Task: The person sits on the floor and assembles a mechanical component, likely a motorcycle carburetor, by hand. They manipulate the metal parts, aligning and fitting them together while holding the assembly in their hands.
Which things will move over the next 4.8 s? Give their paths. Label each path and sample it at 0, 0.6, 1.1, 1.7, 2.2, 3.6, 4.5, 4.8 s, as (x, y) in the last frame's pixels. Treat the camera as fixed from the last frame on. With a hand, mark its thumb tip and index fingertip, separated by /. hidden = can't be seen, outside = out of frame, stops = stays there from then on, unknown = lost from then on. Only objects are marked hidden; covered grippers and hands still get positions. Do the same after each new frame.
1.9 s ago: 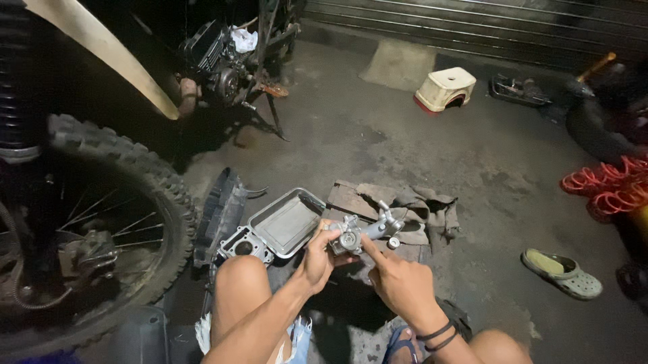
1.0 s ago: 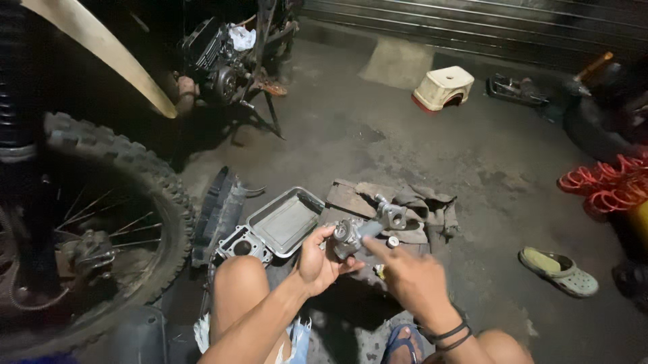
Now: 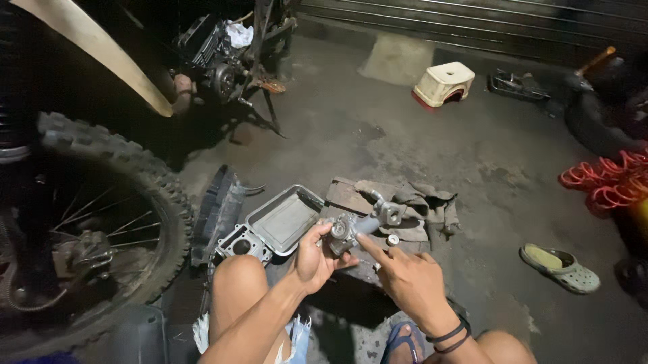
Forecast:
left hand: (331, 224)/(349, 233) (328, 225)/(345, 235) (320, 221)/(340, 227) (318, 220)/(333, 225) (321, 222)/(342, 229) (318, 220)/(336, 221) (328, 223)/(344, 230) (332, 225)/(349, 233)
right hand: (390, 265)/(361, 236) (388, 265)/(361, 237) (391, 266)/(366, 235) (393, 268)/(373, 236) (378, 272)/(363, 236) (382, 271)/(365, 230) (388, 256)/(378, 217) (394, 247)/(376, 218)

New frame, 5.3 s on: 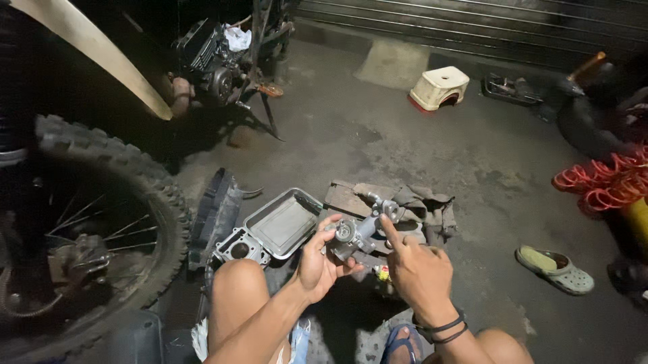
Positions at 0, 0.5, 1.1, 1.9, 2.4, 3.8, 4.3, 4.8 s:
left hand: (335, 233)/(343, 220) (329, 232)/(336, 218) (336, 235)/(341, 223) (337, 236)/(341, 222) (340, 243)/(338, 211) (343, 248)/(338, 215) (357, 259)/(353, 224) (367, 268)/(364, 230)
right hand: (397, 249)/(387, 215) (388, 253)/(380, 216) (393, 247)/(382, 213) (389, 254)/(380, 218) (387, 259)/(384, 221) (375, 269)/(374, 226) (388, 257)/(386, 226) (365, 270)/(390, 222)

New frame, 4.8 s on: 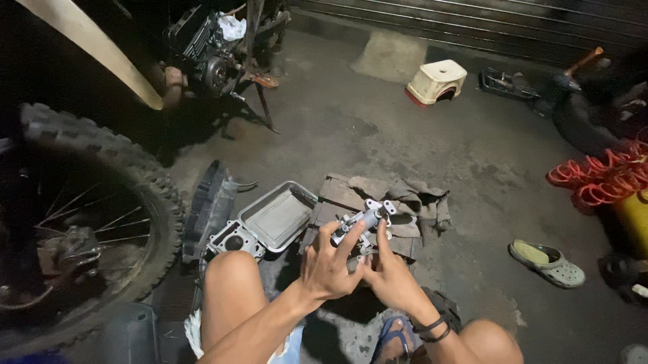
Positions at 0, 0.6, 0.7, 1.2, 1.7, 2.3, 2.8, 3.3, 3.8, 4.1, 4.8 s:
left hand: (362, 261)/(360, 224) (358, 259)/(357, 223) (358, 259)/(358, 224) (359, 259)/(358, 222) (359, 255)/(356, 222) (357, 256)/(355, 222) (359, 255)/(355, 221) (363, 256)/(359, 221) (357, 254)/(356, 218) (354, 255)/(353, 218) (335, 231)/(339, 209)
right hand: (360, 263)/(386, 216) (363, 264)/(382, 217) (364, 261)/(380, 216) (368, 265)/(381, 217) (377, 256)/(382, 218) (377, 243)/(375, 216) (377, 237)/(382, 212) (375, 238)/(380, 212) (376, 238)/(377, 212) (371, 239)/(375, 213) (364, 272)/(360, 234)

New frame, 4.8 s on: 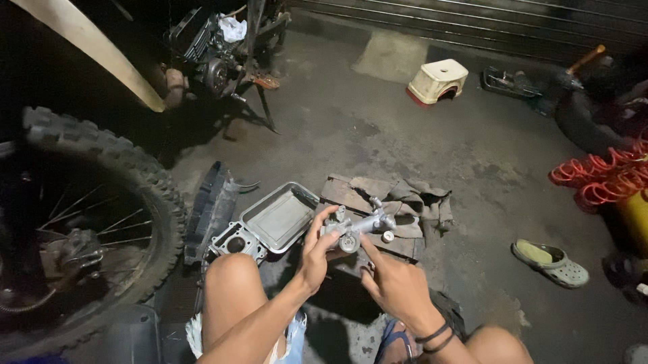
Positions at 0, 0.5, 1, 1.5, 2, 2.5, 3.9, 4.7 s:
silver metal carburetor and intake pipe assembly: (357, 229) (351, 225) (353, 229) (360, 235) (363, 240) (365, 236) (347, 231) (333, 223)
left hand: (336, 233)/(339, 211) (325, 226)/(340, 223) (328, 230)/(341, 223) (331, 230)/(349, 227) (339, 237)/(349, 225) (359, 246)/(353, 220) (325, 217)/(329, 214) (304, 206)/(318, 208)
right hand: (365, 273)/(361, 235) (362, 273)/(361, 233) (369, 275)/(361, 238) (398, 253)/(425, 206) (398, 250)/(421, 209) (429, 241)/(435, 207) (367, 264)/(363, 223) (357, 269)/(338, 237)

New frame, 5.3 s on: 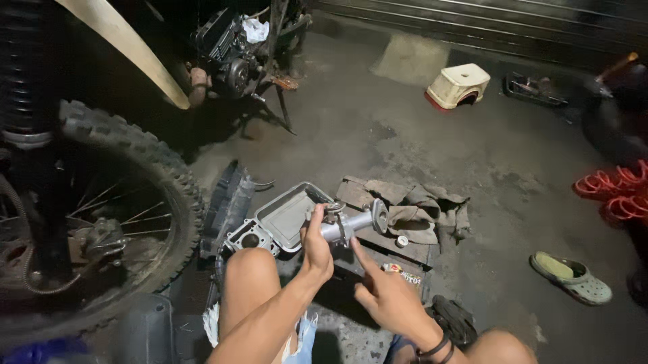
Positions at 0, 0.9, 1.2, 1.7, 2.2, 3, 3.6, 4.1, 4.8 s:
right hand: (357, 286)/(353, 236) (356, 285)/(352, 235) (356, 275)/(355, 225) (357, 280)/(350, 236) (359, 268)/(351, 227) (355, 269)/(349, 233) (362, 266)/(362, 223) (362, 265)/(361, 226) (360, 265)/(355, 228)

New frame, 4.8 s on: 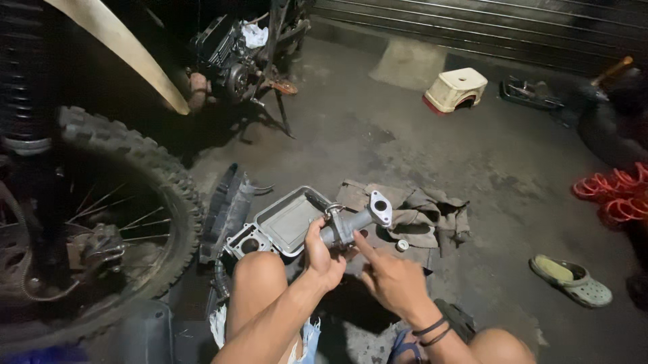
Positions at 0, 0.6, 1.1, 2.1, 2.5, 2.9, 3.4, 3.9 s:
right hand: (361, 272)/(356, 235) (372, 263)/(373, 220) (368, 258)/(371, 216) (358, 275)/(356, 232) (357, 274)/(354, 237) (364, 271)/(354, 242) (364, 272)/(352, 239) (361, 276)/(351, 237)

